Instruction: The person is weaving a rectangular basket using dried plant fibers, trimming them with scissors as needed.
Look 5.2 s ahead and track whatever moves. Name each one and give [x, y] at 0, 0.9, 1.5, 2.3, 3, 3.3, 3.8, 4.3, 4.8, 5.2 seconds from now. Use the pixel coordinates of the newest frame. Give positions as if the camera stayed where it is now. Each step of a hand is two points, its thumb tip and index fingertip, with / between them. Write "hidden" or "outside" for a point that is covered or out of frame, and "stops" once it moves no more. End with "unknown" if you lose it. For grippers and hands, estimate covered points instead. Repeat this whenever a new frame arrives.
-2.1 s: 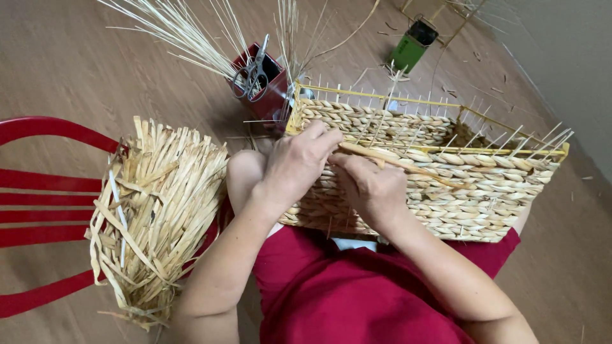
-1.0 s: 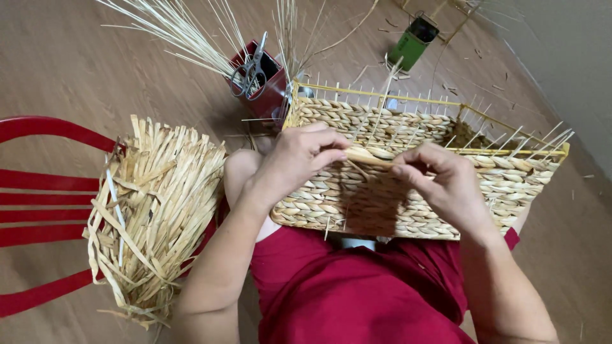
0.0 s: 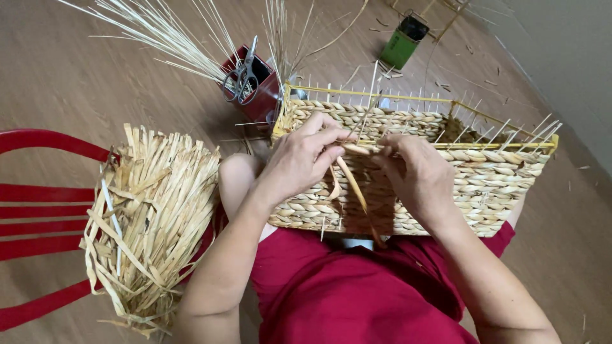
orange-tan fiber strand: [356, 189] [358, 164] [423, 145] [413, 104] [460, 111] [468, 165] [383, 149] [383, 170] [390, 162] [375, 165]
left hand: [341, 147]/[348, 137] [342, 157]/[346, 144] [342, 142]/[338, 136] [346, 145]/[349, 140] [351, 155]/[357, 146] [343, 151]/[358, 141] [352, 149]/[362, 139] [356, 145]/[352, 127] [362, 151]/[358, 144] [369, 148]/[368, 140]
right hand: [378, 158]/[385, 140] [355, 169]/[364, 165] [348, 184]/[363, 172] [360, 162]/[362, 155] [378, 154]/[381, 145] [376, 153]/[383, 146] [385, 160]/[387, 151] [394, 183]/[402, 162] [401, 168]/[402, 159] [376, 168]/[377, 160]

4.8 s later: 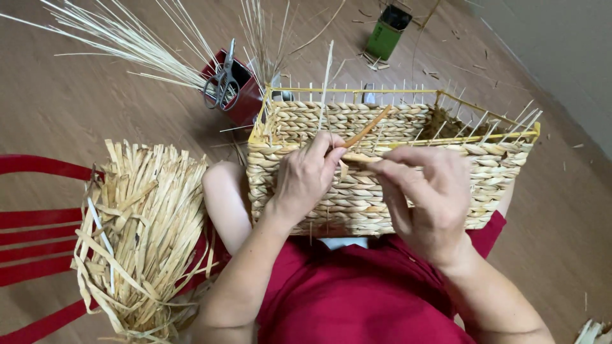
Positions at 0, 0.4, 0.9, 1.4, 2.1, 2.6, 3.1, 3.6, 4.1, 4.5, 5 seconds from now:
orange-tan fiber strand: [368, 160] [356, 164] [378, 179] [374, 183] stops
left hand: [343, 150]/[338, 143] [350, 147]/[347, 139] [344, 147]/[340, 137] [289, 138]/[281, 111] [293, 150]/[293, 132] [274, 136]/[264, 122] [326, 117]/[324, 114] [312, 57]/[315, 59] [342, 137]/[330, 124] [345, 106]/[337, 106] [338, 79]/[329, 80]
right hand: [379, 166]/[379, 157] [358, 166]/[357, 159] [382, 155]/[396, 150] [382, 154]/[395, 149] [385, 154]/[396, 150] [395, 158]/[394, 154] [398, 157]/[398, 153] [394, 157]/[396, 153] stops

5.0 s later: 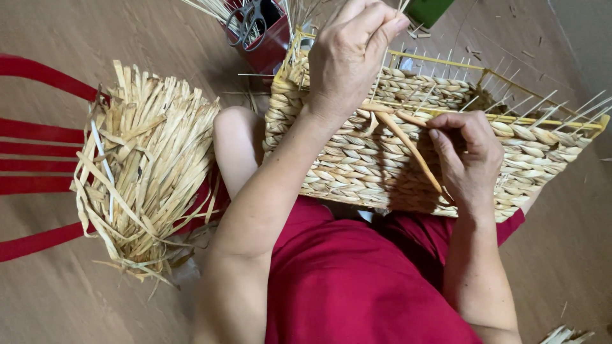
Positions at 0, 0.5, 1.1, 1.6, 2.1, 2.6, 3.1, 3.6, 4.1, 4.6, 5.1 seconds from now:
rectangular woven basket: [426, 132] [409, 139] stops
long dried fiber strand with dark tip: hidden hidden [136, 136] [237, 145] [323, 205] [352, 218] [349, 185] [344, 191] [295, 169] [253, 110] [258, 102]
left hand: [403, 20]/[392, 21] [303, 137]/[290, 107] [144, 139]/[138, 134] [257, 160]/[254, 152] [338, 231]/[328, 225] [351, 232]/[347, 211] [360, 167]/[353, 158] [340, 153]/[341, 160] [289, 125]/[298, 130] [237, 47]/[233, 49] [254, 60]/[234, 45]
right hand: [433, 130]/[438, 125] [443, 161]/[445, 156] [494, 184]/[493, 181] [347, 195]/[332, 188] [321, 159]/[309, 146] [371, 138]/[344, 126] [360, 147]/[359, 134] [609, 214]/[576, 182] [502, 280]/[476, 269] [455, 198]/[434, 200] [395, 155]/[384, 159]

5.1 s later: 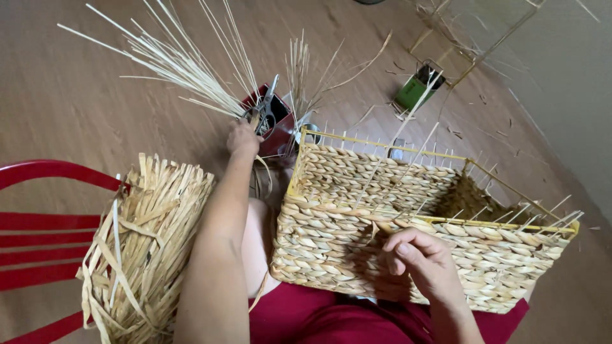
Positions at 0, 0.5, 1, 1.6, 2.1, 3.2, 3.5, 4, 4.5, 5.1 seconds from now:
metal scissors: [263, 107] [265, 109] [357, 209] [426, 330] [430, 307] [486, 285] outside [377, 313] [381, 312] [298, 265]
long dried fiber strand with dark tip: [266, 172] [281, 167] [256, 239] [329, 326] [324, 321] [255, 167] [272, 168] [286, 202] [279, 270] [273, 322]
left hand: [263, 136]/[245, 124] [248, 124]/[250, 128] [285, 246]/[284, 238] [353, 309]/[365, 322] [348, 296]/[352, 291] [113, 150]/[139, 147] [91, 165]/[124, 155] outside unknown
right hand: [403, 245]/[391, 247] [385, 241]/[372, 238] [315, 244]/[324, 172] outside/[406, 289] [417, 335]/[413, 291] [455, 292]/[470, 260] outside/[399, 312] [394, 320]/[354, 303] [380, 322]/[360, 299] [310, 307]/[310, 248]

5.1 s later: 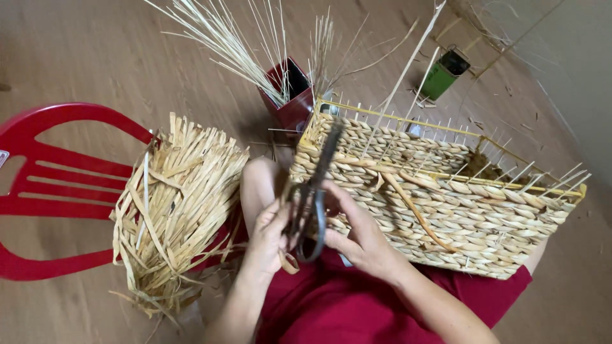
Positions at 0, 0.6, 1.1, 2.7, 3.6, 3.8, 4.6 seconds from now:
rectangular woven basket: [430, 191] [430, 191] [430, 191] [419, 185] stops
metal scissors: [315, 189] [281, 77] [286, 74] stops
orange-tan fiber strand: [413, 208] [413, 208] [413, 208] [413, 208] [407, 192] [405, 188] [437, 172]
long dried fiber strand with dark tip: [285, 256] [256, 137] [254, 133] outside [494, 241] [488, 264] [445, 231]
left hand: [288, 201]/[299, 196] [262, 88]/[264, 92] [252, 83]/[253, 86] [406, 165]/[410, 147] [398, 168]/[398, 161] [401, 163]/[399, 154] [420, 168]/[417, 163]
right hand: [322, 235]/[325, 187] [343, 244]/[335, 231] [342, 235]/[333, 223] outside [413, 171]/[423, 161] [412, 211]/[424, 202] [429, 183]/[436, 168]

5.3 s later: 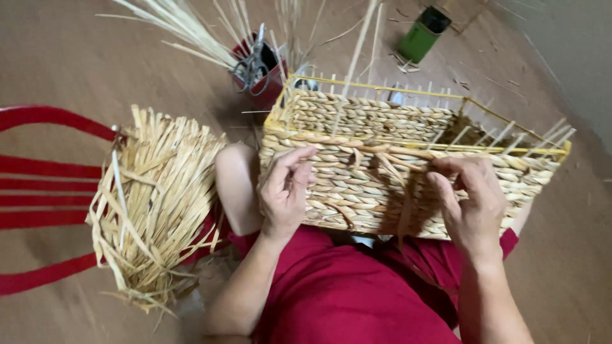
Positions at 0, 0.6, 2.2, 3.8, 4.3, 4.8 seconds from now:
rectangular woven basket: [406, 162] [406, 162] [390, 163] stops
long dried fiber strand with dark tip: [405, 205] [405, 205] [405, 205] [405, 205] [384, 183] [440, 141]
wide dried fiber strand: hidden [150, 173] hidden [445, 184] [451, 188] [418, 168]
left hand: [308, 165]/[307, 149] [167, 166]/[157, 159] [381, 152]/[385, 132] [373, 147]/[368, 143] [371, 147]/[366, 140] [390, 150]/[382, 144]
right hand: [431, 175]/[441, 164] [449, 192]/[448, 186] [600, 250]/[604, 247] outside [381, 175]/[393, 161] [425, 212]/[425, 204]

